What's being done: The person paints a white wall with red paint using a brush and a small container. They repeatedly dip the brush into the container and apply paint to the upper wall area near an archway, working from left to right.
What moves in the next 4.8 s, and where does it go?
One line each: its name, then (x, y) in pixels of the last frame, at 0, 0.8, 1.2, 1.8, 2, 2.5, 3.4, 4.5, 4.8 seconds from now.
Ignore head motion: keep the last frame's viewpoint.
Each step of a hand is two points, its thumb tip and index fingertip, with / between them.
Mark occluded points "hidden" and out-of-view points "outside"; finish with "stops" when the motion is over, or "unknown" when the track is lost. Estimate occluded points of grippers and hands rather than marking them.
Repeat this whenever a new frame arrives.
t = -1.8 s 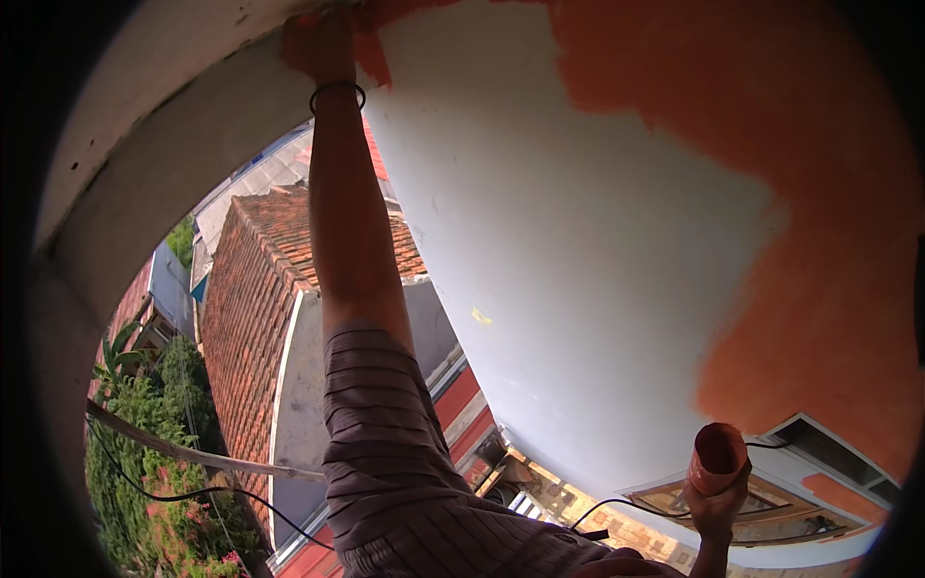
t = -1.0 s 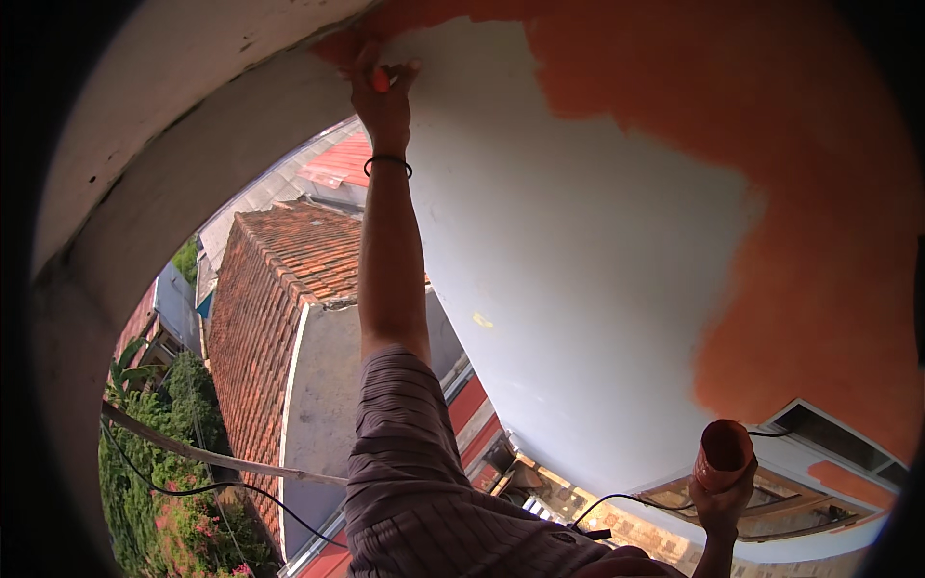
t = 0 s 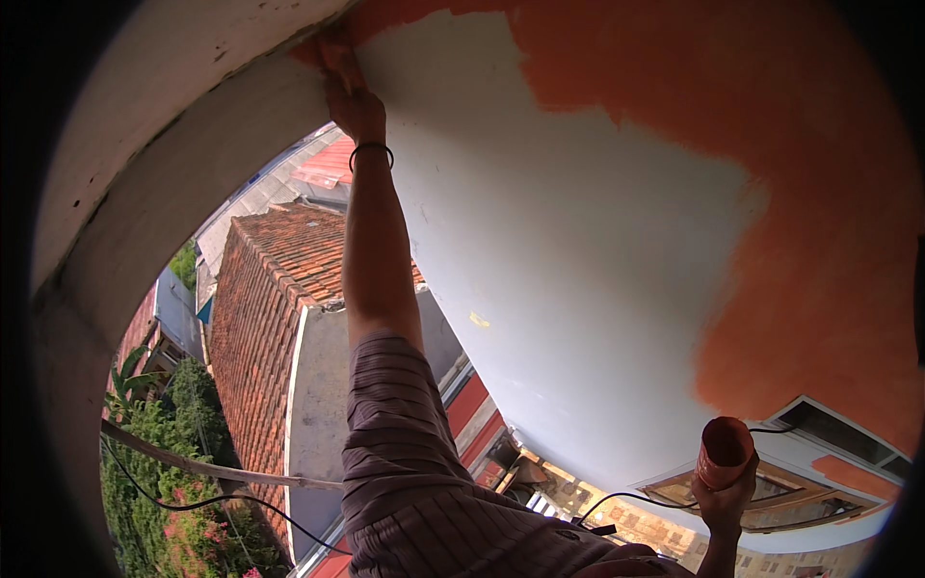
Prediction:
paintbrush with orange-tipped handle: (340, 65) (346, 65) (348, 57) (320, 50) (318, 49) (328, 59) (334, 106) (348, 70) (347, 69)
left hand: (355, 87)/(329, 56) (366, 76)/(356, 80) (353, 79)/(352, 52) (324, 67)/(322, 59) (322, 55)/(325, 42) (313, 83)/(321, 65) (337, 105)/(345, 100) (358, 70)/(357, 68) (350, 69)/(358, 74)

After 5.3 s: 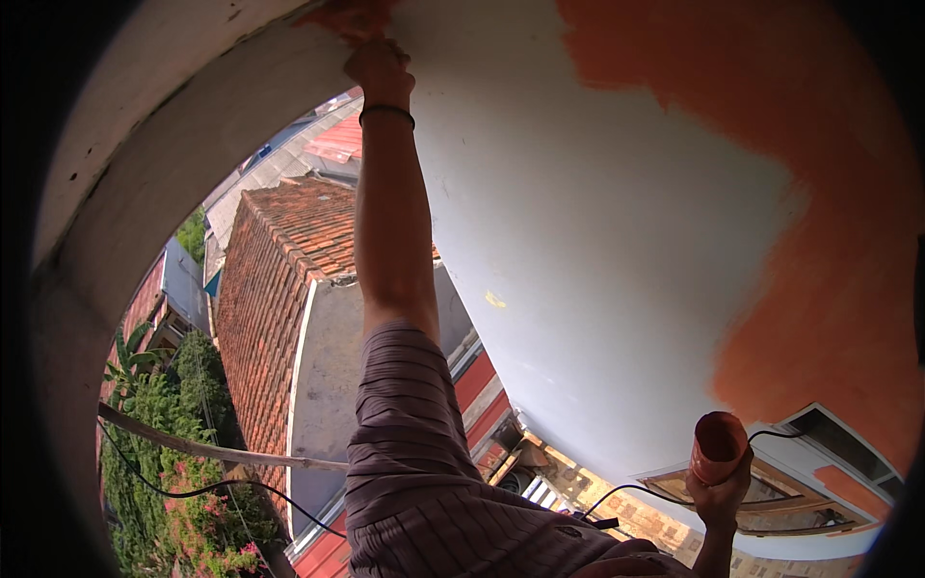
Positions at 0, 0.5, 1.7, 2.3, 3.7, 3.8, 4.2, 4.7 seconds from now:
paintbrush with orange-tipped handle: (364, 32) (364, 29) (279, 92) (250, 93) (240, 64) (240, 64) (259, 58) (288, 47)
left hand: (367, 38)/(371, 27) (364, 33)/(367, 23) (305, 85)/(307, 82) (258, 85)/(271, 72) (244, 49)/(253, 31) (239, 51)/(251, 29) (292, 25)/(291, 20) (296, 29)/(308, 13)

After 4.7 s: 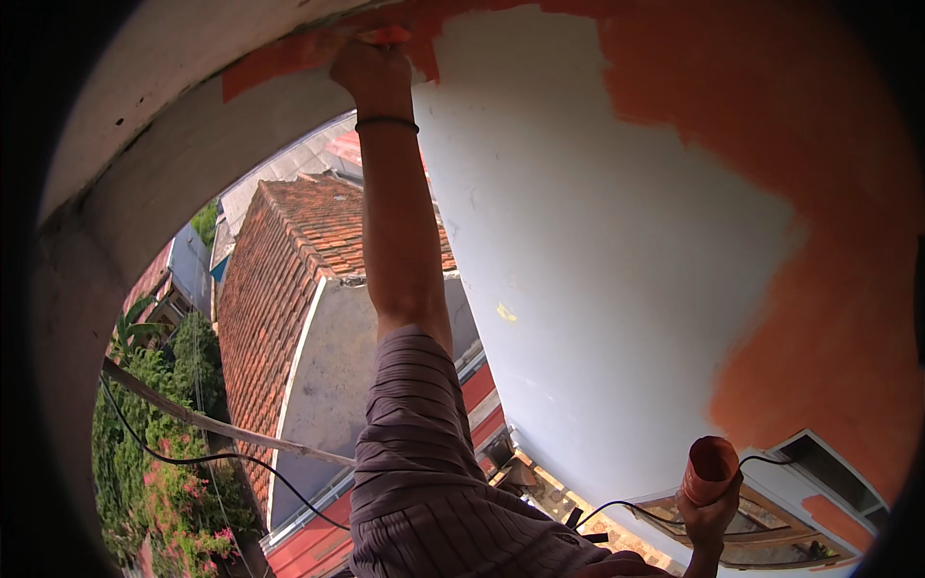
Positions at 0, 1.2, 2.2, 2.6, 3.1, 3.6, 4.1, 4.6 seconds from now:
paintbrush with orange-tipped handle: (341, 42) (321, 41) (290, 46) (272, 55) (257, 63) (245, 93) (636, 375) (729, 477)
small red-stained paint cup: (710, 468) (703, 464) (703, 463) (702, 464) (701, 462) (707, 468) (713, 508) outside
left hand: (351, 25)/(364, 13) (304, 27)/(312, 23) (283, 31)/(282, 30) (263, 39)/(264, 35) (241, 49)/(243, 46) (234, 95)/(244, 73) (599, 405)/(609, 382) (698, 491)/(701, 516)
right hand: (685, 492)/(723, 459) (679, 489)/(716, 455) (678, 489)/(716, 453) (677, 490)/(715, 455) (677, 486)/(714, 451) (679, 489)/(718, 456) (663, 525)/(724, 489) (711, 567)/(730, 543)

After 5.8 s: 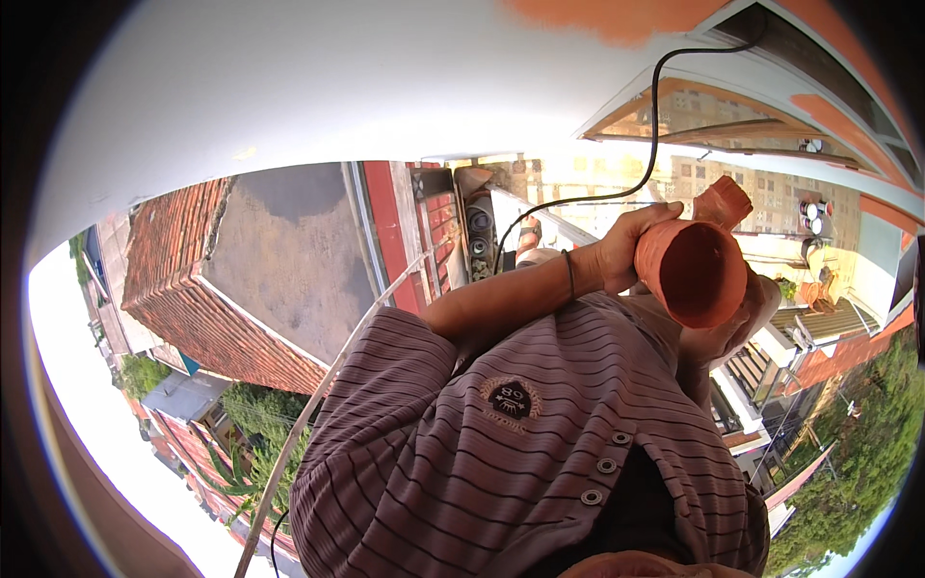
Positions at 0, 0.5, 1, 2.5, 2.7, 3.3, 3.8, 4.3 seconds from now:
paintbrush with orange-tipped handle: (718, 214) (716, 228) (772, 244) (746, 195) (778, 209) (783, 154) (801, 212) (814, 230)
small red-stained paint cup: (691, 272) (661, 281) (621, 220) (685, 215) (723, 229) (736, 194) (757, 262) (771, 260)
left hand: (667, 199)/(695, 235) (658, 215)/(677, 239) (593, 183)/(643, 196) (638, 162)/(640, 158) (356, 147)/(312, 136) unknown
right hand: (702, 281)/(725, 248) (693, 249)/(667, 233) (732, 218)/(729, 208) (684, 245)/(691, 168) (718, 261)/(752, 167) (750, 187)/(729, 128) (786, 245)/(768, 184) (803, 248)/(801, 185)

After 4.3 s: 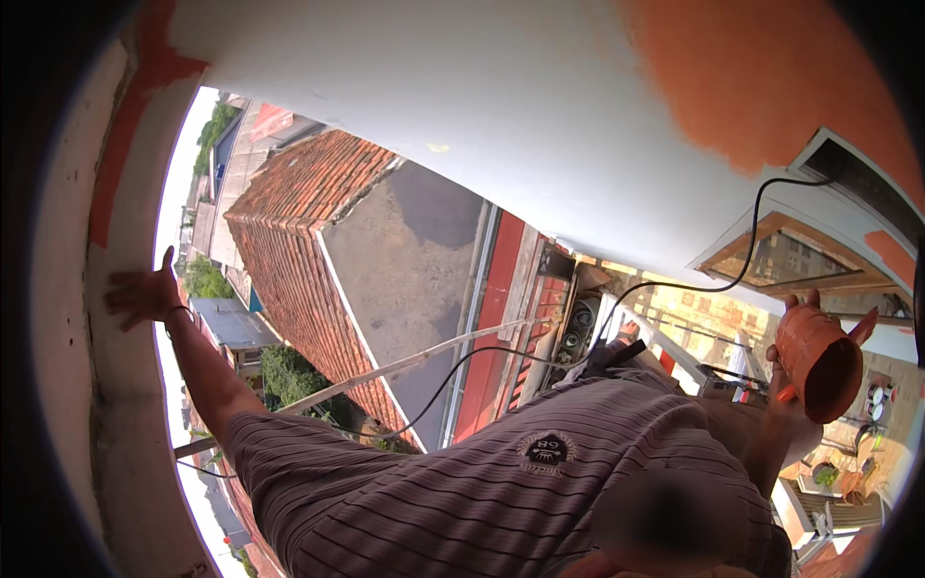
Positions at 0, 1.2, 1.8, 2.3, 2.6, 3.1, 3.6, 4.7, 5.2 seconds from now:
paintbrush with orange-tipped handle: (857, 335) (855, 278) (853, 283) (846, 276) (837, 271) (855, 290) (859, 306) (766, 263) (641, 230)
small red-stained paint cup: (819, 361) (809, 298) (805, 303) (799, 297) (791, 298) (812, 324) (814, 334) (727, 333) (623, 300)
left hand: (160, 248)/(109, 278) (140, 382)/(160, 397) (150, 416)/(168, 429) (168, 518)/(213, 551) (163, 518)/(193, 564) (162, 511)/(189, 553) (160, 510)/(179, 557) unknown
right hand: (845, 345)/(853, 301) (839, 298)/(847, 249) (836, 286)/(853, 245) (820, 303)/(838, 238) (816, 302)/(822, 230) (838, 319)/(814, 267) (843, 335)/(823, 285) (747, 302)/(727, 266) (639, 276)/(605, 249)

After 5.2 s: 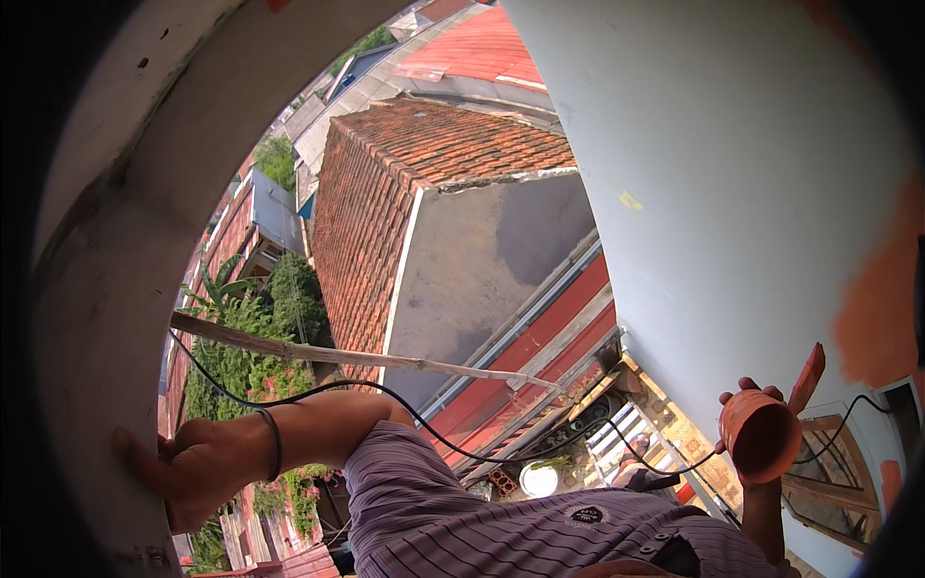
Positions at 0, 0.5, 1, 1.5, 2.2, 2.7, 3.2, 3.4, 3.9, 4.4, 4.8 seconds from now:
paintbrush with orange-tipped handle: (802, 390) (788, 394) (791, 389) (780, 378) (724, 374) (720, 371) (760, 353) (757, 339) (770, 304) (786, 388) (727, 394)
small red-stained paint cup: (760, 435) (744, 435) (745, 427) (738, 418) (667, 394) (648, 391) (653, 387) (651, 377) (633, 367) (667, 380) (683, 387)
left hand: (115, 432)/(113, 458) (119, 416)/(126, 425) (138, 399)/(124, 410) (154, 431)/(137, 430) (629, 378)/(660, 368) (628, 374)/(662, 366) (629, 371)/(665, 365) (626, 367)/(666, 357) (598, 370)/(641, 343) (614, 357)/(657, 346) (625, 354)/(670, 350)
right hand: (783, 422)/(768, 390) (773, 425)/(751, 392) (747, 456)/(752, 377) (769, 399)/(734, 379) (708, 372)/(679, 364) (692, 375)/(668, 375) (753, 375)/(755, 380) (757, 381)/(751, 366) (818, 339)/(816, 320) (856, 382)/(851, 353) (729, 399)/(741, 380)

